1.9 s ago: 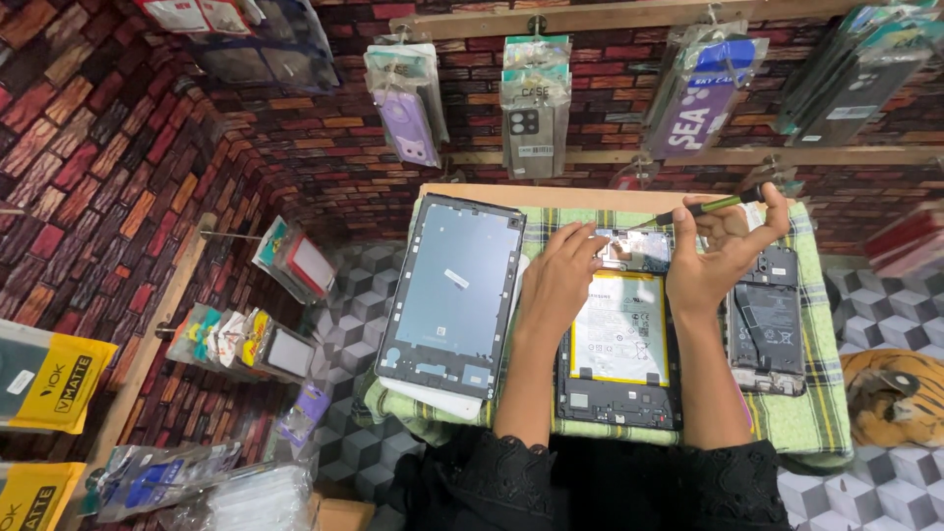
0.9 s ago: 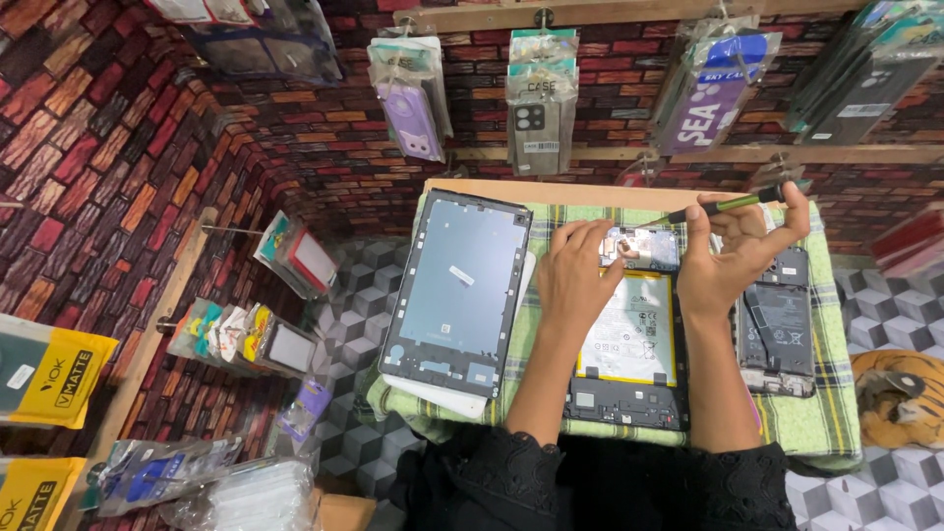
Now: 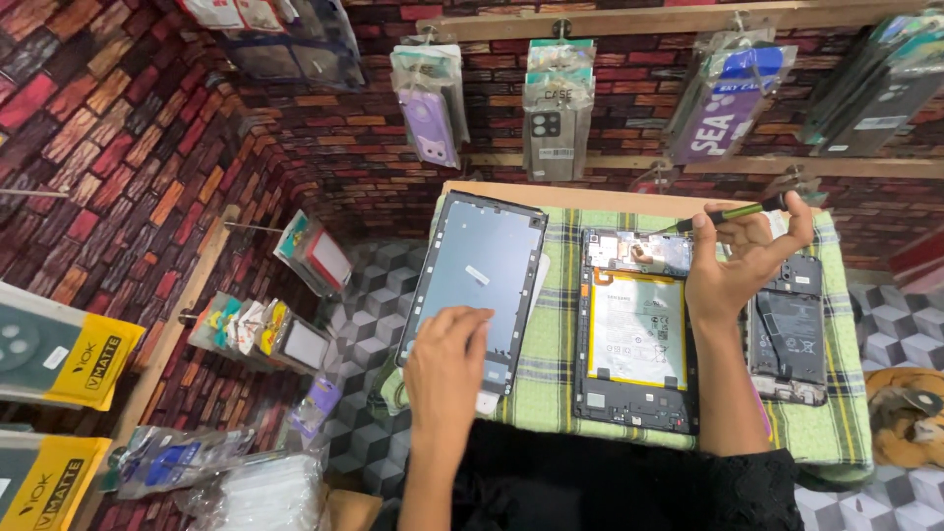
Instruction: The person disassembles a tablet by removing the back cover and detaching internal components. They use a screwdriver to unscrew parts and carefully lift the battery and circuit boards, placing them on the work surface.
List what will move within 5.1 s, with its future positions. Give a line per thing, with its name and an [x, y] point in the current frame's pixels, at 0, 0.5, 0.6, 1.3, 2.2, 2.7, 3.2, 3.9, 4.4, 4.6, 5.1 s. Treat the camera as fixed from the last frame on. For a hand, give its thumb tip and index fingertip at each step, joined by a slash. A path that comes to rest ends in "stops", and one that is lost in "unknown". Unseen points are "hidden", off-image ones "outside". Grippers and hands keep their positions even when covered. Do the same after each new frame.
green and black screwdriver: [726, 215] [725, 214] [727, 213] [727, 214] [729, 216] [727, 215] [760, 219] [725, 229] stops
left hand: [484, 326]/[486, 314] [496, 360]/[500, 356] [511, 387]/[508, 376] [501, 369]/[494, 365] [517, 383]/[513, 379] [507, 371]/[499, 364] [662, 259]/[651, 246] [633, 253]/[625, 233] stops
right hand: [704, 215]/[781, 204] [707, 212]/[785, 200] [707, 215]/[785, 200] [707, 214]/[784, 201] [708, 213]/[785, 203] [707, 217]/[781, 202] [741, 217]/[845, 204] [700, 223]/[794, 206] [700, 226]/[795, 207] [699, 227]/[791, 211] [697, 232]/[779, 214]

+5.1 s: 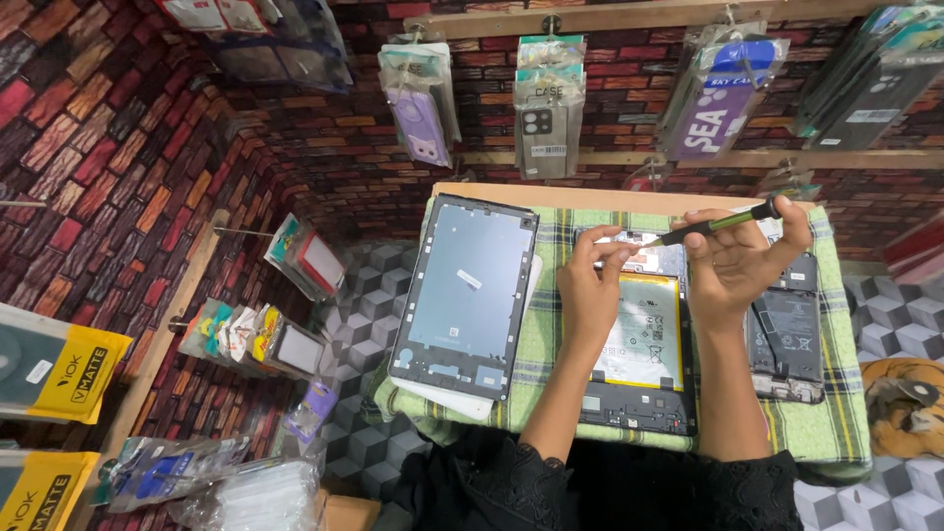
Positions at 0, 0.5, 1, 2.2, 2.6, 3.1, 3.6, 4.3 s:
green and black screwdriver: [714, 226] [708, 224] [694, 231] [683, 237] [682, 237] [675, 235] [684, 236] [687, 239]
left hand: [624, 250]/[618, 230] [609, 247]/[613, 227] [629, 265]/[599, 229] [639, 256]/[602, 229] [634, 261]/[603, 230] [630, 263]/[594, 228] stops
right hand: [688, 222]/[770, 203] [686, 228]/[758, 205] [679, 236]/[740, 202] [663, 246]/[710, 209] [672, 242]/[712, 213] [671, 241]/[707, 211] [658, 240]/[718, 205] [664, 240]/[715, 216]

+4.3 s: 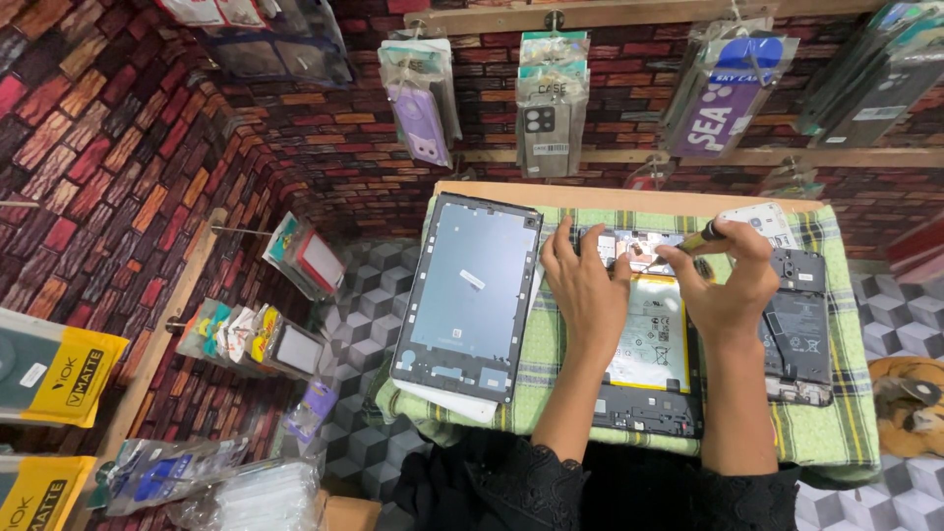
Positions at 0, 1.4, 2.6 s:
left hand: [623, 261]/[597, 231] [501, 399]/[497, 389] [493, 401]/[488, 398]
right hand: [667, 243]/[719, 220] [663, 237]/[723, 199] [686, 231]/[718, 201]

